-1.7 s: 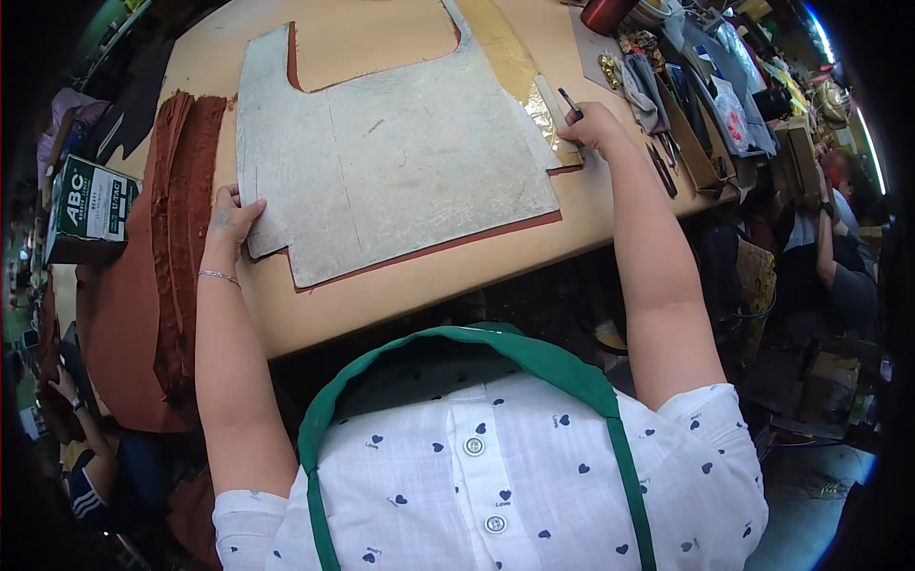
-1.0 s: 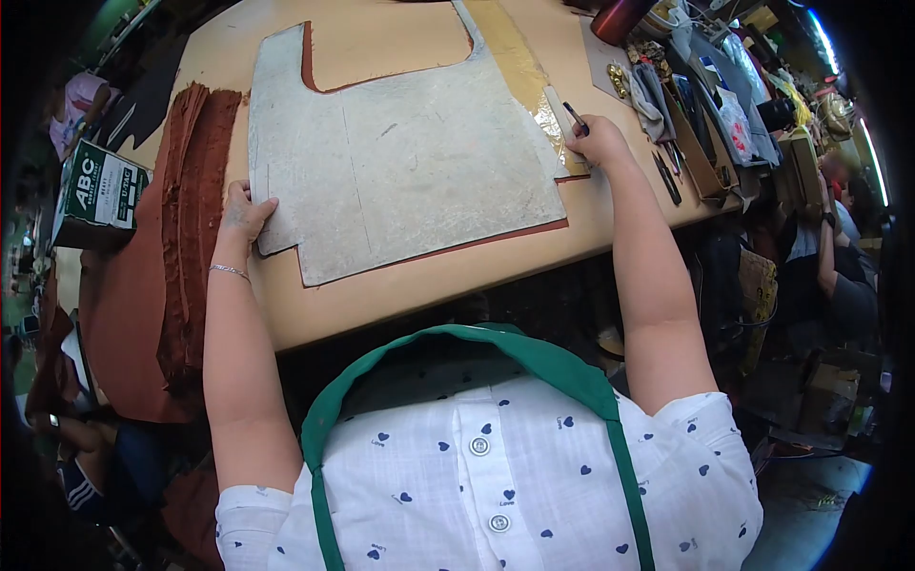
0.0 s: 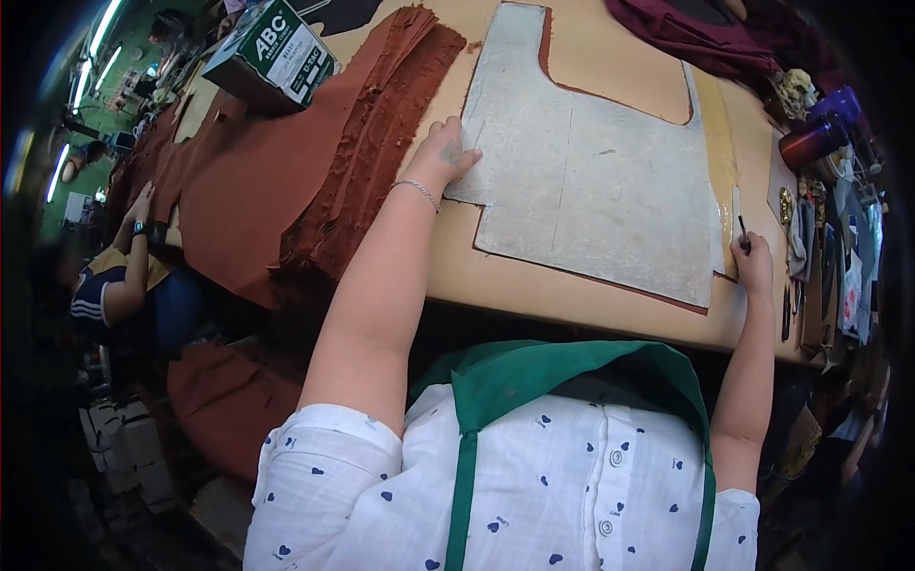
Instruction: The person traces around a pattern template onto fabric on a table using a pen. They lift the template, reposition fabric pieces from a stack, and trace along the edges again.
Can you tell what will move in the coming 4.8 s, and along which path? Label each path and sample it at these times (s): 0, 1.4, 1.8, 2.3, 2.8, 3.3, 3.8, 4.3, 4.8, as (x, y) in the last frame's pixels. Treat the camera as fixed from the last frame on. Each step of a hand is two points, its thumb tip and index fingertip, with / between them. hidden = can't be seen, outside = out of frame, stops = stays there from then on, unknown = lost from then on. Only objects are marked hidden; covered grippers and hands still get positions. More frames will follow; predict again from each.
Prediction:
dark blue pen: (743, 233) (745, 239) (755, 244) (615, 272) (594, 274) (742, 317) (645, 285) (580, 272) (764, 332)
left hand: (478, 154)/(455, 130) (472, 156)/(456, 121) (492, 171)/(485, 139) (568, 236)/(575, 198) (573, 256)/(581, 197) (575, 264)/(581, 198) (570, 253)/(578, 198) stops
right hand: (734, 245)/(743, 244) (732, 249)/(742, 243) (741, 243)/(746, 241) (596, 269)/(596, 261) (570, 272)/(577, 264) (725, 311)/(731, 309) (624, 282)/(628, 278) (561, 274)/(569, 266) (752, 323)/(756, 322)

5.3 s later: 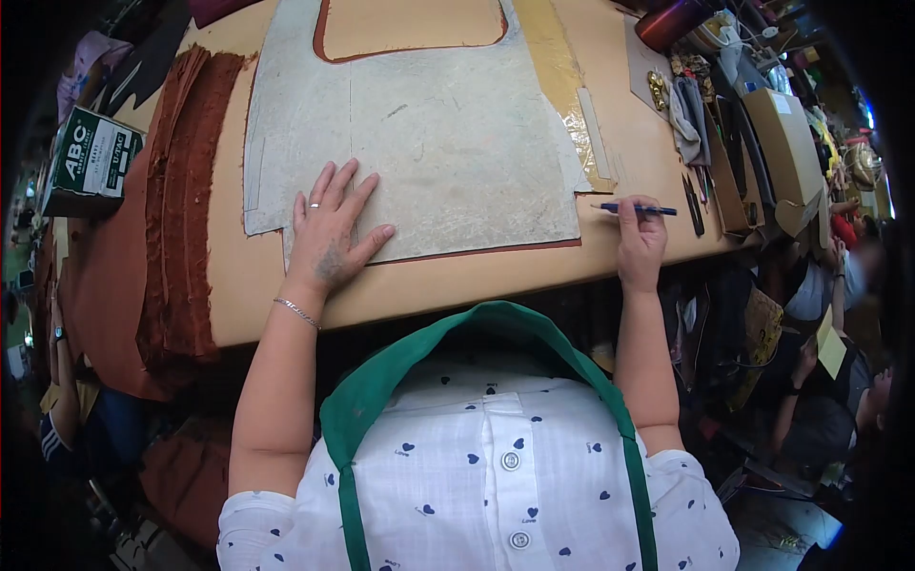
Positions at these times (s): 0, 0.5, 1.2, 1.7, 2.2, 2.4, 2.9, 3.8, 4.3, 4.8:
dark blue pen: (636, 210) (611, 201) (613, 226) (628, 213) (617, 204) (630, 197) (614, 192) (579, 182) (285, 206) (274, 215)
left hand: (389, 233)/(371, 180) (537, 228)/(542, 192) (554, 228)/(558, 189) (554, 225)/(560, 183) (560, 233)/(562, 178) (559, 235)/(562, 177) (558, 233)/(561, 176) (286, 255)/(281, 236) (261, 209)/(229, 171) unknown
right hand: (623, 202)/(623, 204) (591, 196)/(594, 195) (594, 221)/(596, 224) (609, 208)/(610, 210) (603, 199)/(606, 198) (609, 192)/(612, 191) (599, 190)/(601, 188) (557, 182)/(560, 182) (270, 219)/(280, 214) (262, 225)/(271, 220)

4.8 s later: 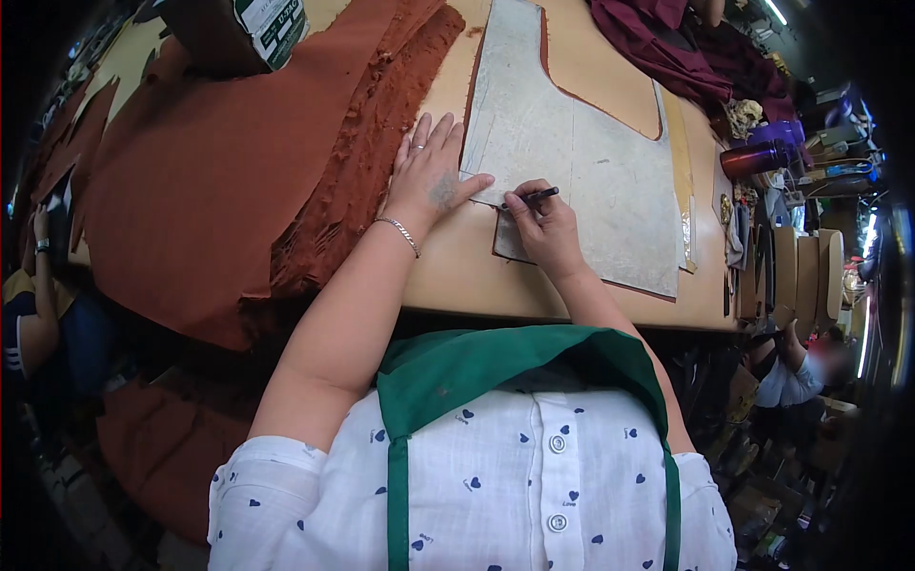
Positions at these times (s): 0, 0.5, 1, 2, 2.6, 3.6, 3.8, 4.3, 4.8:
dark blue pen: (530, 197) (531, 196) (538, 200) (723, 245) (699, 238) stops
right hand: (511, 199)/(518, 198) (511, 203)/(518, 204) (518, 199)/(524, 201) (707, 240)/(705, 240) (686, 246)/(693, 241) stops

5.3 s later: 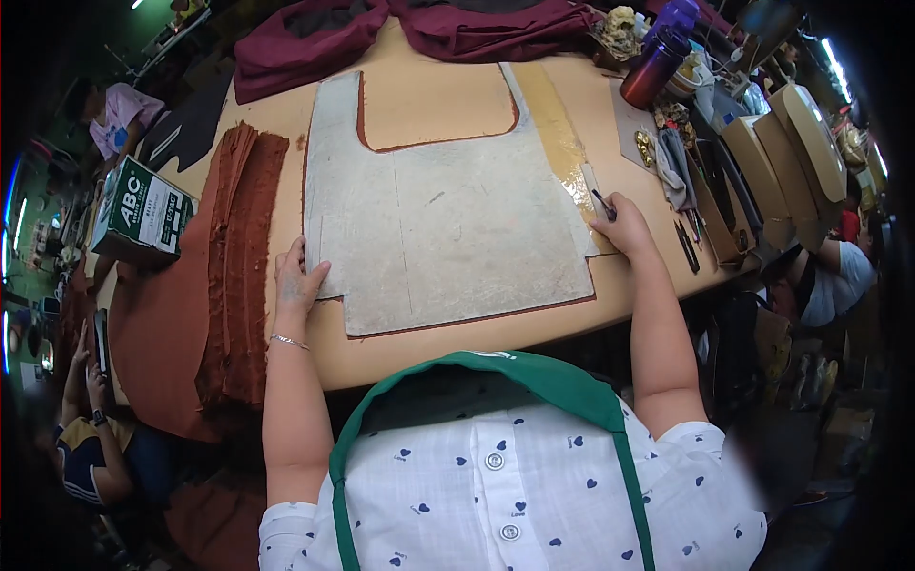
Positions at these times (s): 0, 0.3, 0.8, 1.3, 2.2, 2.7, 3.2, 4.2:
dark blue pen: (605, 206) (605, 205) (451, 165) (294, 261) (309, 111) (300, 183) (292, 243) (316, 78)
gray pattern template with yellow taped edge: (446, 221) (445, 224) (431, 203) stops
left hand: (324, 266)/(301, 237) (325, 267)/(303, 237) (348, 321)/(332, 299) (346, 322)/(330, 299) (342, 307)/(327, 281) (367, 288)/(352, 257) (381, 286)/(366, 245) (384, 287)/(371, 239)
right hand: (592, 224)/(606, 208) (594, 220)/(607, 208) (441, 167)/(440, 181) (286, 273)/(297, 269) (300, 113)/(308, 114) (293, 174)/(298, 182) (286, 250)/(296, 242) (307, 80)/(314, 78)

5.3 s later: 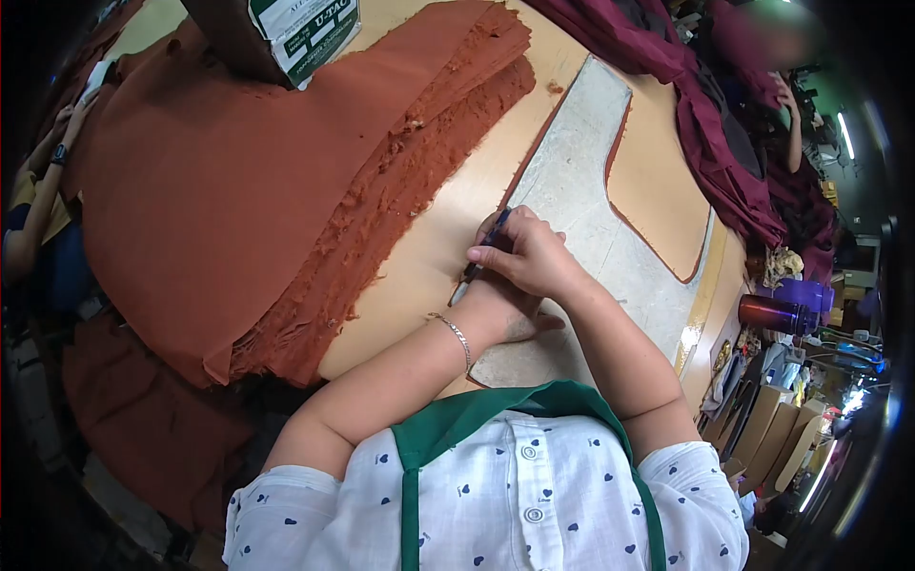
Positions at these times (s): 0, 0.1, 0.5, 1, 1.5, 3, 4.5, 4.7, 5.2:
dark blue pen: (486, 246) (488, 243) (595, 81) (607, 101) (513, 214) (622, 62) (653, 107) (646, 125) (642, 184)
left hand: (558, 315)/(561, 250) (557, 316)/(561, 252) (562, 320)/(572, 257) (564, 318)/(570, 257) (557, 319)/(555, 263) (614, 121)/(614, 94) unknown
right hand: (475, 253)/(486, 246) (480, 249)/(489, 241) (583, 76)/(590, 80) (594, 92)/(591, 102) (493, 225)/(505, 224) (612, 54)/(614, 61) (645, 101)/(646, 105) (639, 125)/(640, 128) (635, 181)/(635, 185)

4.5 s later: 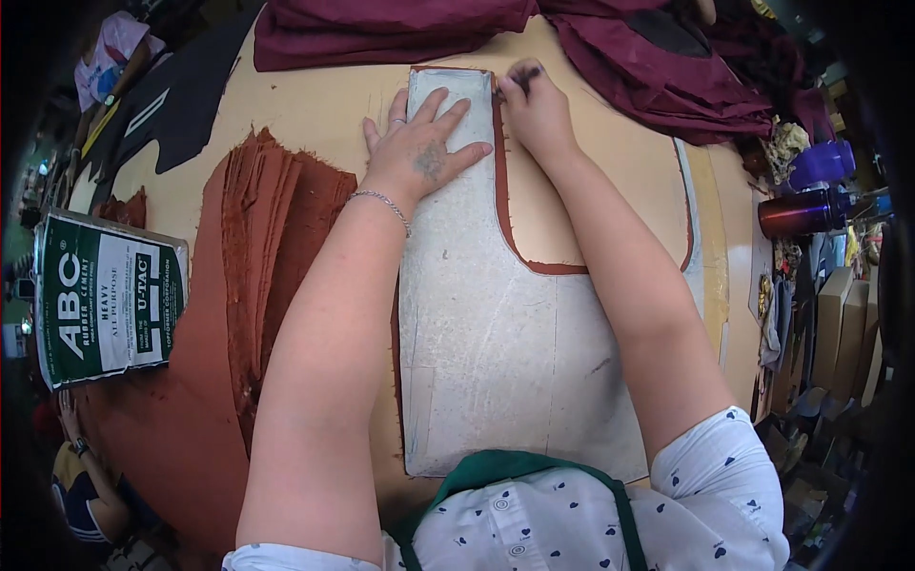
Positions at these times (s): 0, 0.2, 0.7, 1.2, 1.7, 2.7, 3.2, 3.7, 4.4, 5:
dark blue pen: (518, 80) (517, 121) (550, 226) (520, 143) (524, 188) (716, 208) (700, 259) (530, 207) (527, 231) (717, 213)
right hand: (502, 81)/(509, 82) (506, 130)/(514, 129) (534, 233)/(542, 231) (508, 158)/(516, 154) (514, 194)/(523, 187) (710, 212)/(708, 205) (693, 268)/(693, 260) (522, 232)/(529, 216) (524, 239)/(531, 221) (707, 218)/(706, 214)

